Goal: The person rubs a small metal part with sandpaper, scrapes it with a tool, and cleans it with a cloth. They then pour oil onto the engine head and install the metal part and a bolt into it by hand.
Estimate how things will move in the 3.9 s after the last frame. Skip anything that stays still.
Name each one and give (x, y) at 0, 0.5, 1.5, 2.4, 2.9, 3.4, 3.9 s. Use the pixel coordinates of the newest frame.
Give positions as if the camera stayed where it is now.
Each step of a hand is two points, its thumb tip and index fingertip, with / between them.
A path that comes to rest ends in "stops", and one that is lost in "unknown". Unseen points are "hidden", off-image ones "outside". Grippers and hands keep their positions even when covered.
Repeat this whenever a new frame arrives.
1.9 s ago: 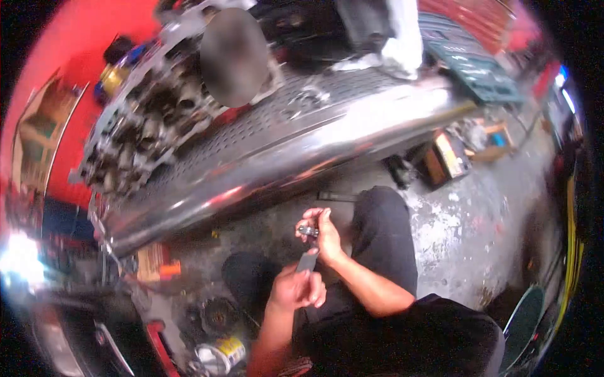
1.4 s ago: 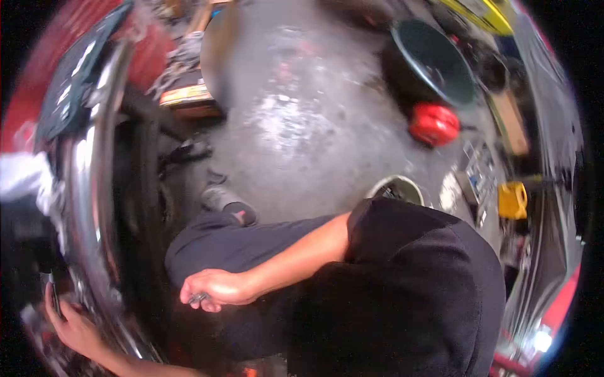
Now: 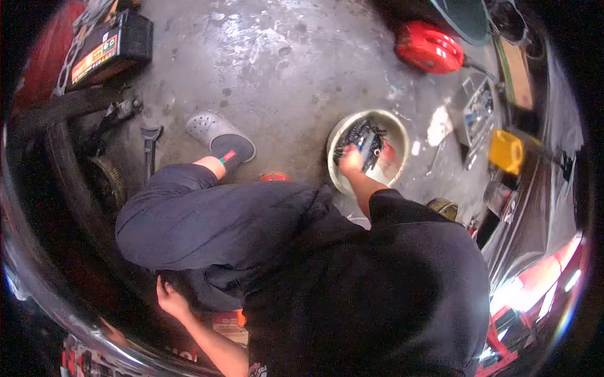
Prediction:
left hand: (167, 285)/(158, 277) (171, 283)/(165, 277) (175, 280)/(171, 273) (177, 304)/(171, 301) (177, 300)/(170, 297) (179, 302)/(171, 299) (220, 323)/(220, 325)
right hand: (345, 155)/(345, 151) (350, 136)/(351, 136) (346, 149)/(356, 144) (351, 141)/(362, 137) (356, 149)/(359, 146) (357, 152)/(359, 149) (352, 132)/(356, 125)

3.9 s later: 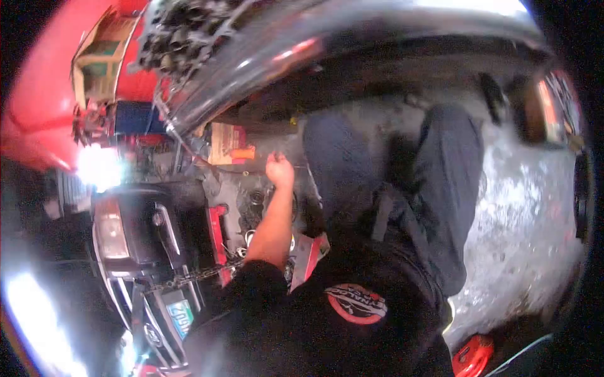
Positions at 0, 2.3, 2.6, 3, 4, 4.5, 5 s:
small metal camshaft bearing cap: hidden hidden (463, 302) (529, 207) (491, 133) (493, 133) (507, 140)
metal air blow gun with long nozzle: hidden (458, 284) (442, 258) (457, 239) (432, 182) (435, 174) (430, 177)
left hand: (278, 152)/(272, 150) (408, 295)/(419, 284) (405, 275)/(421, 261) (426, 263)/(444, 238) (415, 211)/(422, 182) (418, 195)/(421, 173) (407, 206)/(415, 182)
right hand: (434, 301)/(436, 304) (416, 314)/(415, 315) (463, 297)/(461, 299) (539, 209)/(530, 196) (498, 127)/(492, 124) (501, 129)/(494, 124) (511, 139)/(512, 131)

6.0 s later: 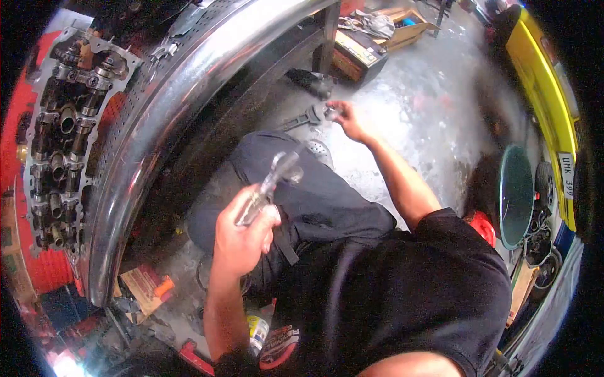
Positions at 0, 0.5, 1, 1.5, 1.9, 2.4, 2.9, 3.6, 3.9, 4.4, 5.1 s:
small metal camshaft bearing cap: (331, 113) (353, 106) (352, 117) (354, 123) (347, 126) (351, 125) (348, 127) (348, 133) (341, 129) (334, 126) (282, 104)
metal air blow gun with long nozzle: (274, 179) (279, 186) (303, 192) (297, 202) (298, 193) (295, 202) (295, 201) (291, 205) (259, 220) (238, 265) (149, 297)
left hand: (272, 208)/(272, 190) (272, 215)/(275, 198) (295, 224)/(291, 207) (294, 231)/(288, 212) (295, 222)/(290, 207) (289, 232)/(285, 217) (288, 228)/(284, 209) (290, 232)/(285, 212) (258, 248)/(255, 225) (239, 294)/(231, 268) (159, 298)/(159, 295)
right hand: (330, 116)/(328, 105) (352, 113)/(353, 104) (351, 126)/(353, 112) (358, 118)/(347, 117) (354, 119)/(342, 121) (356, 118)/(343, 118) (354, 119)/(344, 121) (352, 128)/(344, 127) (344, 118)/(335, 117) (333, 110)/(326, 119) (284, 95)/(276, 92)

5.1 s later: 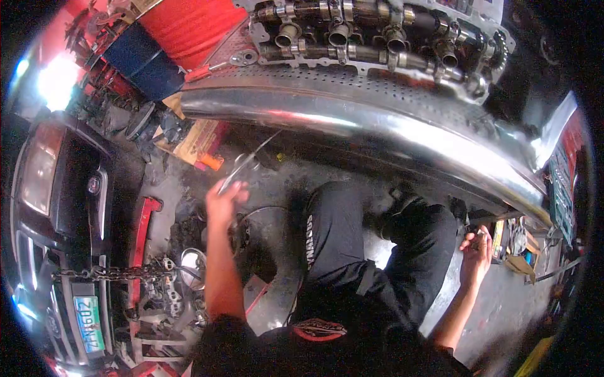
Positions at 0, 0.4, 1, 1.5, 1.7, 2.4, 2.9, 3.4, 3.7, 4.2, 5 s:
small metal camshaft bearing cap: (477, 237) (474, 253) (479, 231) (467, 261) (459, 273) (475, 251) (480, 253) (467, 257) (465, 261) (463, 262) (471, 272)
metal air blow gun with long nozzle: (236, 172) (242, 159) (250, 141) stops
golden yellow oil bottle: outside outside outside outside outside outside (86, 117) (94, 110) (103, 89) (180, 24) (223, 16)
left hand: (239, 183)/(239, 180) (259, 125)/(257, 120) (195, 94)/(169, 90) outside outside (122, 13)/(106, 21) (97, 157)/(85, 158) (110, 155)/(97, 154) (115, 134)/(103, 133) (166, 35)/(151, 36) outside
right hand: (484, 237)/(481, 227) (483, 249)/(481, 240) (485, 235)/(485, 226) (474, 261)/(471, 256) (466, 270)/(462, 268) (485, 251)/(481, 242) (486, 252)/(485, 244) (470, 254)/(474, 249) (467, 259)/(472, 253) (469, 258)/(469, 254) (476, 275)/(477, 268)

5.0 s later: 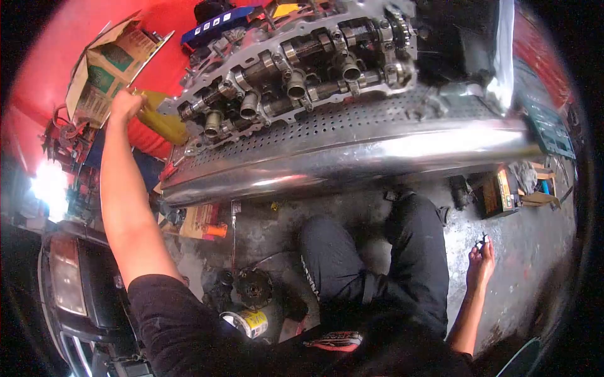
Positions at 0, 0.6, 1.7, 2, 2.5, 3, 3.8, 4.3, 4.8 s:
small metal camshaft bearing cap: (481, 243) (480, 245) (487, 243) (485, 238) (416, 176) (266, 189) (218, 183) (195, 147) (196, 113)
left hand: (143, 100)/(135, 94) (132, 98)/(118, 93) (467, 262)/(491, 240) (470, 259)/(493, 231) (399, 214)/(419, 178) (272, 208)/(257, 200) (227, 189)/(212, 186) (204, 153)/(193, 155) (202, 116)/(195, 121)
right hand: (488, 244)/(487, 236) (487, 245)/(484, 235) (501, 232)/(487, 231) (501, 224)/(483, 225) (433, 148)/(407, 161) (269, 177)/(271, 172) (237, 178)/(228, 157) (277, 21)/(276, 4) (277, 23)/(275, 10)

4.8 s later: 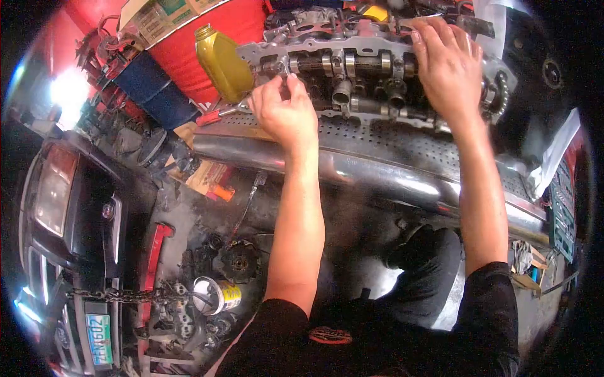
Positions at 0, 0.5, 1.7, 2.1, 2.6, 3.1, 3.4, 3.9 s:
left hand: (289, 78)/(278, 79) (292, 78)/(280, 78) (289, 82)/(281, 86) (288, 82)/(280, 86) (287, 83)/(280, 87) (283, 70)/(270, 77) (279, 62)/(266, 70) (272, 55)/(263, 72)
right hand: (418, 36)/(419, 23) (346, 41)/(357, 5) (304, 67)/(316, 42) (299, 68)/(318, 42) (300, 68)/(316, 41) (299, 66)/(318, 46) (303, 63)/(313, 50) (298, 62)/(304, 47)

